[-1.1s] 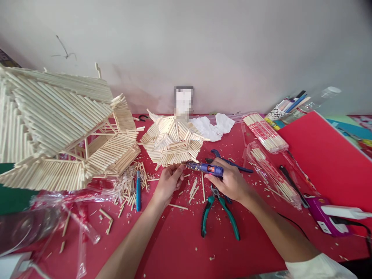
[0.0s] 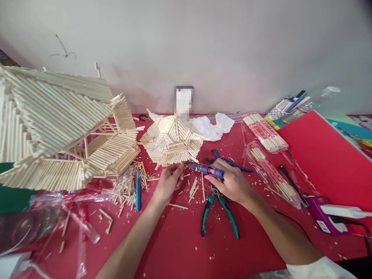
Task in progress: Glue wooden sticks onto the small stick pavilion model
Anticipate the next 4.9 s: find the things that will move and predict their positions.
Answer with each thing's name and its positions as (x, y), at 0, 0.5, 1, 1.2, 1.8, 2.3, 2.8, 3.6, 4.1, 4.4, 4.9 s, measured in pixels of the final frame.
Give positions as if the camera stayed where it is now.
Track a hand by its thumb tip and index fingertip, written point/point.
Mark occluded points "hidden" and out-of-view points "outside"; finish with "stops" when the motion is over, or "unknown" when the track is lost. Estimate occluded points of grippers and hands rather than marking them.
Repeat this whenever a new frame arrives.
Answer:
blue hot glue gun: (209, 170) (209, 170) (207, 170) (206, 170) (208, 170) (211, 170) (218, 170) (225, 145) stops
right hand: (206, 175)/(209, 175) (206, 175)/(208, 173) (204, 175)/(205, 174) (204, 174)/(205, 172) (206, 175)/(207, 174) (208, 175)/(208, 172) (217, 175)/(215, 173) (227, 152)/(231, 150) (193, 181)/(193, 181) (190, 184)/(190, 183) (195, 181)/(196, 182)

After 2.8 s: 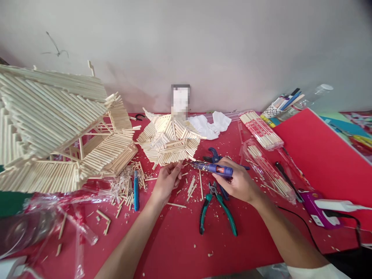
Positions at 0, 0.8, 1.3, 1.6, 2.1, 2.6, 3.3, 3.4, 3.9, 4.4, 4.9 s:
blue hot glue gun: (215, 168) (222, 144) stops
right hand: (215, 174)/(213, 171) (225, 150)/(228, 149) (191, 180)/(191, 180) (187, 183)/(188, 182) (193, 180)/(194, 181) (194, 178)/(195, 175) (200, 173)/(200, 174) (202, 173)/(200, 174) (198, 173)/(199, 175) (199, 174)/(196, 174) (200, 168)/(198, 170)

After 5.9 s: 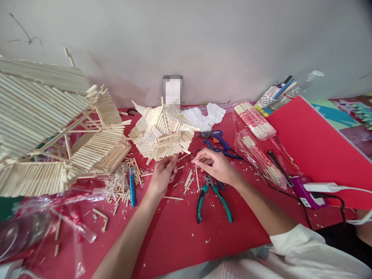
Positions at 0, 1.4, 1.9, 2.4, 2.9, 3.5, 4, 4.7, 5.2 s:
right hand: (196, 162)/(196, 162) (201, 155)/(201, 160) (202, 155)/(204, 162) (195, 161)/(197, 170) (195, 162)/(186, 159) (191, 164)/(189, 166) (186, 161)/(178, 161) (182, 160)/(175, 160) (181, 160)/(174, 160)

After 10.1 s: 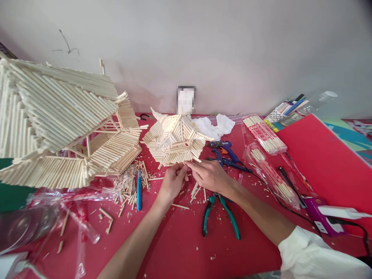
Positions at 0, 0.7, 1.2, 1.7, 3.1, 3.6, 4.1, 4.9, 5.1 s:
thin wooden stick: (156, 179) (156, 179) (156, 179) (156, 179) (156, 179) (156, 179) (156, 179) (192, 191) (189, 187)
left hand: (190, 164)/(188, 174) (190, 163)/(188, 177) (189, 163)/(188, 178) (188, 163)/(187, 177) (175, 183)/(175, 188) (159, 182)/(160, 188) (161, 182)/(161, 187) (192, 191)/(195, 187) (188, 185)/(187, 181)
right hand: (194, 168)/(181, 160) (193, 169)/(181, 160) (195, 170)/(182, 160) (194, 171)/(182, 160) (221, 171)/(209, 167) (202, 177)/(199, 181) (204, 177)/(201, 180) (202, 185)/(197, 184) (206, 174)/(212, 165)

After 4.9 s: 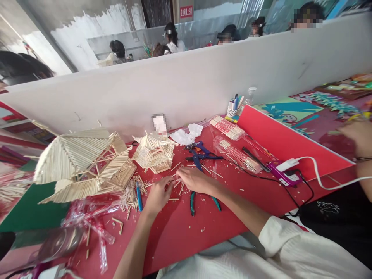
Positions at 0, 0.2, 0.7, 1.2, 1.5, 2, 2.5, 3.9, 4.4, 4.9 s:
blue-handled cutters: (197, 159) (197, 159) (196, 158) (191, 164) (184, 172) (183, 172) (180, 174) stops
thin wooden stick: (170, 181) (168, 179) (164, 179) (161, 177) (160, 180) (159, 182) (157, 182) (156, 184) (157, 184) (159, 183)
left hand: (173, 182)/(177, 181) (169, 179)/(171, 178) (172, 178)/(169, 179) (166, 176)/(165, 176) (169, 176)/(167, 176) (169, 178)/(168, 178) (168, 178)/(167, 177) (169, 177)/(169, 177) stops
right hand: (182, 178)/(179, 178) (184, 169)/(187, 163) (197, 163)/(198, 156) (193, 169)/(185, 160) (188, 176)/(180, 169) (186, 176)/(176, 171) (184, 179)/(175, 172) (180, 180)/(182, 185) (180, 180)/(183, 185) (182, 181)/(185, 182)

